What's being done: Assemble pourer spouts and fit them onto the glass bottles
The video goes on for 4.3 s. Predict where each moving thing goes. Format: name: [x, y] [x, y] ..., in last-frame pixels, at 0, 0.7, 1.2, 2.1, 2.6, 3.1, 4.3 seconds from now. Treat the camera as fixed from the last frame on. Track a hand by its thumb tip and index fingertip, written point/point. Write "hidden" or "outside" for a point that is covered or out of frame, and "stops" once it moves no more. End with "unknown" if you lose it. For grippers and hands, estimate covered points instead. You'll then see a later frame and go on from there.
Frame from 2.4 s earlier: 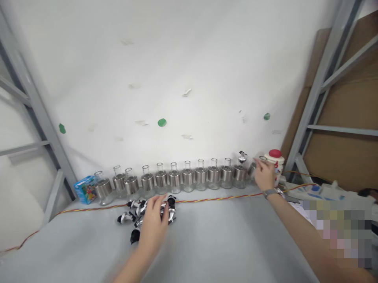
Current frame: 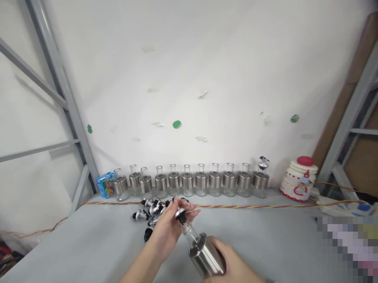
glass bottle with steel sleeve: [206, 257] [208, 253] [209, 250] [206, 252] [215, 257] [213, 257] [220, 253]
black and silver pourer spout: [182, 215] [184, 218] [188, 221] [189, 215] [190, 212] [191, 215] [193, 212]
left hand: [178, 199]/[185, 204] [184, 206]/[192, 208] [187, 209]/[195, 207] [187, 207]/[194, 204] [198, 219]/[198, 213] [194, 219]/[196, 225] [198, 222]/[198, 221]
right hand: [209, 280]/[200, 253] [212, 275]/[203, 249] [212, 274]/[201, 241] [202, 260]/[198, 244] [214, 243]/[198, 260] [212, 244]/[198, 260] [217, 232]/[195, 252]

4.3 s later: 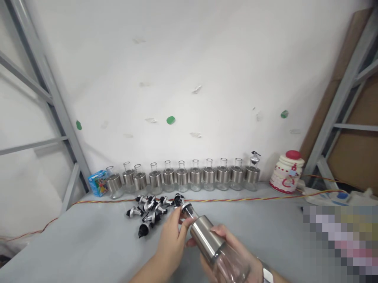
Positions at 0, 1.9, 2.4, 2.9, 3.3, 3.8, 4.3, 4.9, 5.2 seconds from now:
glass bottle with steel sleeve: [212, 245] [268, 181] stops
glass bottle with steel sleeve: [237, 176] [237, 176] [237, 176] [235, 175] [235, 183] [214, 211] [216, 216] [210, 244] [204, 239]
black and silver pourer spout: [186, 208] [273, 162] stops
left hand: [192, 217]/[191, 216] [200, 232]/[204, 220] [204, 239]/[210, 231] [177, 214]/[174, 209] [179, 212]/[175, 207] [178, 211]/[176, 209] [173, 200]/[178, 210] [174, 200]/[175, 212] [178, 200]/[185, 201]
right hand: [210, 225]/[189, 246] [260, 180]/[277, 173] [257, 180]/[258, 172] [232, 173]/[243, 166] [230, 182]/[241, 175] [212, 212]/[216, 197] [215, 225]/[212, 208] [210, 268]/[207, 244] [204, 261]/[201, 237]

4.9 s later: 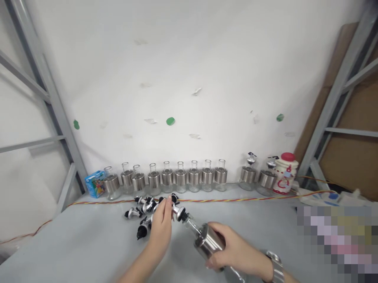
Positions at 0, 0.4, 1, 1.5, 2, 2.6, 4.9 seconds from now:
glass bottle with steel sleeve: [211, 244] [205, 239] [200, 244] [209, 249] [212, 248] [209, 239] [236, 176]
black and silver pourer spout: [180, 213] [179, 212] [179, 224] [182, 208] [185, 208] [186, 198] [237, 158]
left hand: [174, 201]/[175, 213] [179, 201]/[185, 202] [179, 212]/[194, 217] [181, 201]/[195, 203] [183, 205]/[195, 204] [184, 204]/[199, 205] [202, 223]/[203, 227]
right hand: [210, 268]/[207, 244] [204, 261]/[201, 237] [198, 267]/[196, 246] [204, 234]/[193, 245] [208, 229]/[193, 253] [206, 224]/[198, 239] unknown

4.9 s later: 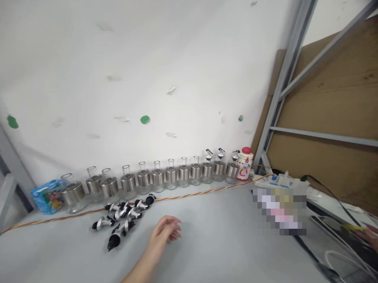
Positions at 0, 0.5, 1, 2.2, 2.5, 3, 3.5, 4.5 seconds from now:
glass bottle with steel sleeve: [196, 173] [196, 173] [196, 173] [196, 173] [196, 173] [196, 173] [195, 172] [177, 211]
left hand: [177, 219]/[178, 223] [177, 218]/[178, 221] [177, 217]/[177, 219] [178, 216]/[177, 218] [177, 217]/[177, 218] [167, 213]/[168, 210] [163, 225]/[168, 218] [151, 200]/[152, 192]

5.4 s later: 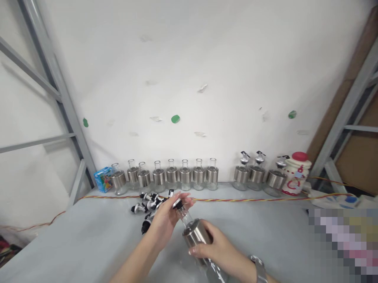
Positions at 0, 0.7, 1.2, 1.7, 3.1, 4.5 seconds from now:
glass bottle with steel sleeve: [198, 240] [195, 239] [194, 236] [200, 225] [198, 243] [209, 240]
black and silver pourer spout: [177, 204] [180, 210] [178, 208] [178, 206] [178, 219] [187, 204]
left hand: [179, 194]/[186, 195] [180, 200]/[192, 202] [180, 197]/[190, 200] [173, 193]/[185, 194] [179, 204]/[191, 220] [193, 212]/[193, 209]
right hand: [192, 250]/[192, 234] [190, 254]/[193, 238] [190, 250]/[193, 234] [200, 233]/[197, 217] [194, 266]/[190, 242] [205, 219]/[193, 242]

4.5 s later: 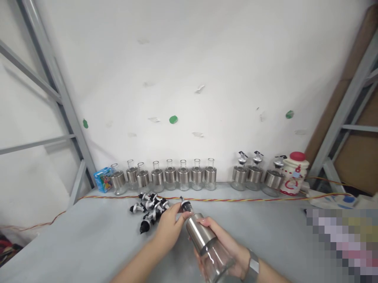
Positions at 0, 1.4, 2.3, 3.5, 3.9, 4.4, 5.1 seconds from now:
glass bottle with steel sleeve: [205, 240] hidden [189, 228] [189, 236] [186, 223] [221, 180] [226, 177]
black and silver pourer spout: [185, 204] hidden [187, 198] [190, 201] [186, 195] [228, 159] [228, 158]
right hand: [202, 219]/[190, 241] [168, 230]/[165, 199] [199, 196]/[192, 179] [183, 207]/[176, 202] [184, 243]/[185, 202] [214, 186]/[219, 181] [223, 183]/[228, 189]

